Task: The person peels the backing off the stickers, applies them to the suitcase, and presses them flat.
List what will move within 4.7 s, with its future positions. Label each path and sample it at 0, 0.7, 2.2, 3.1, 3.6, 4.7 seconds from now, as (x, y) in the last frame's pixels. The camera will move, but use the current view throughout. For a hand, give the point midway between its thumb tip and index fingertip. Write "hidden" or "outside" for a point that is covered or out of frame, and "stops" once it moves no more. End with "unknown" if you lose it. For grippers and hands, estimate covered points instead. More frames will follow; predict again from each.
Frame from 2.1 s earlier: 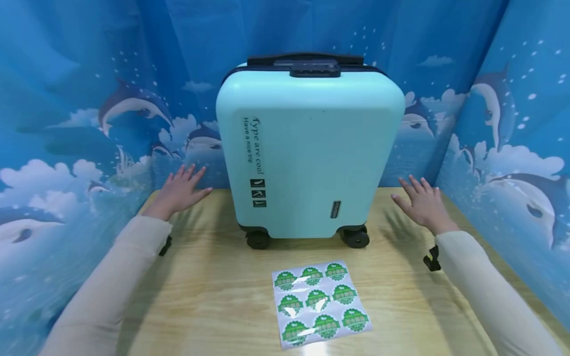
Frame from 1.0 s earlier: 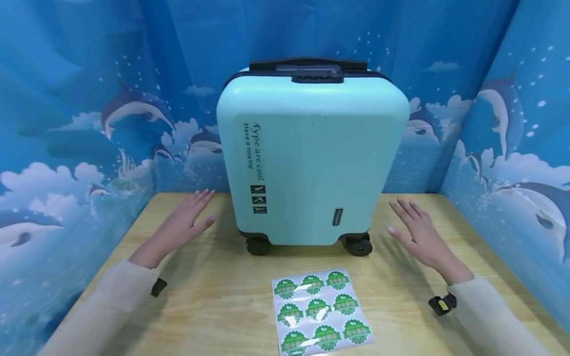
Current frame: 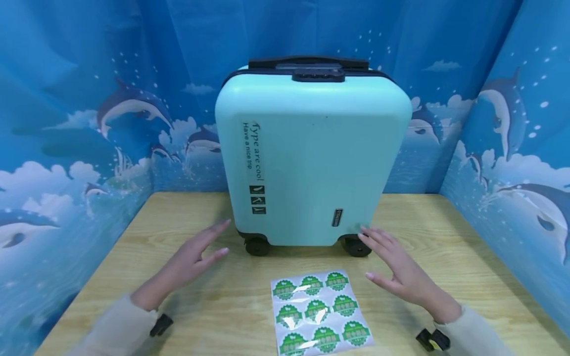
left hand: (226, 236) (251, 255) (275, 279) (271, 282) (273, 281) (279, 271)
right hand: (362, 253) (327, 267) (294, 283) (289, 280) stops

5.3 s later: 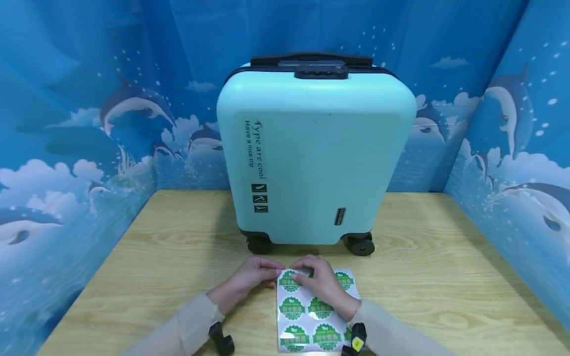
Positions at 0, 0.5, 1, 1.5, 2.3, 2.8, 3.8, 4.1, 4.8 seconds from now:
white backing sheet of green stickers: (320, 308) (320, 308) (319, 307) (320, 305) (320, 300) (317, 296) (313, 300) stops
round green sticker: (290, 281) (291, 281) (290, 281) (291, 279) (292, 274) (298, 267) (309, 252) (309, 247) (309, 226)
left hand: (282, 271) (282, 270) (280, 271) (279, 273) (277, 272) (274, 268) (275, 264) (282, 252) (287, 228)
right hand: (289, 272) (290, 271) (291, 271) (293, 269) (296, 264) (303, 260) (313, 244) (311, 238) (313, 215)

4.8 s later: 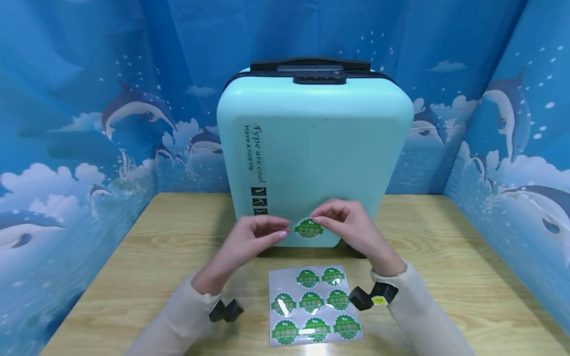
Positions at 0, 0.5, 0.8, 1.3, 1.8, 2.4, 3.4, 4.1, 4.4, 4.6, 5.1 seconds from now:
round green sticker: (308, 228) (311, 220) (310, 219) (309, 216) (308, 208) (304, 194) (308, 165) (311, 144) (311, 139) stops
left hand: (287, 230) (294, 221) (294, 219) (296, 217) (293, 210) (289, 197) (293, 165) (296, 146) (297, 142) (297, 140) (295, 138)
right hand: (312, 218) (315, 211) (314, 210) (311, 207) (319, 196) (319, 195) (323, 168) (328, 146) (329, 142) (328, 140) (329, 137)

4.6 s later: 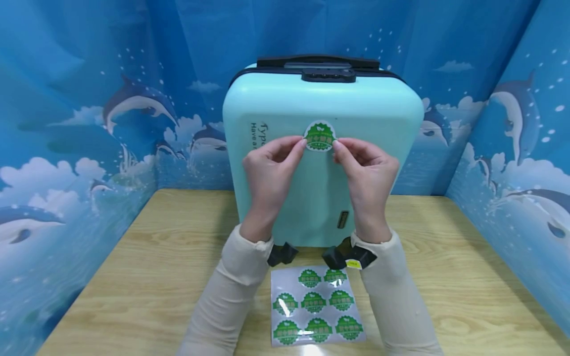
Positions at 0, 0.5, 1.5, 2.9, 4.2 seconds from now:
left hand: (304, 139) (303, 137) (304, 133) (301, 134) (317, 127)

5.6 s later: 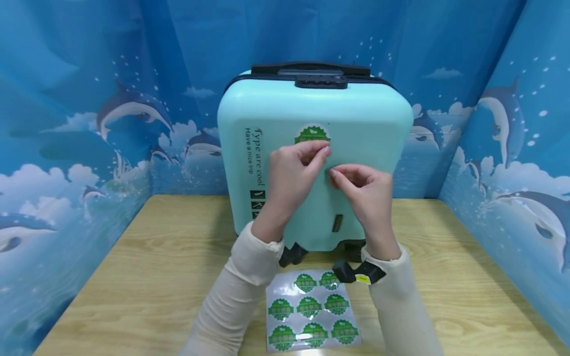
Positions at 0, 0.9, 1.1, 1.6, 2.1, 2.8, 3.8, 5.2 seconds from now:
left hand: (330, 146) (312, 198) (309, 214) (302, 249) (296, 261) (292, 264) (294, 281) (292, 279)
right hand: (330, 170) (312, 243) (311, 252) (316, 263) (312, 267) (309, 272) stops

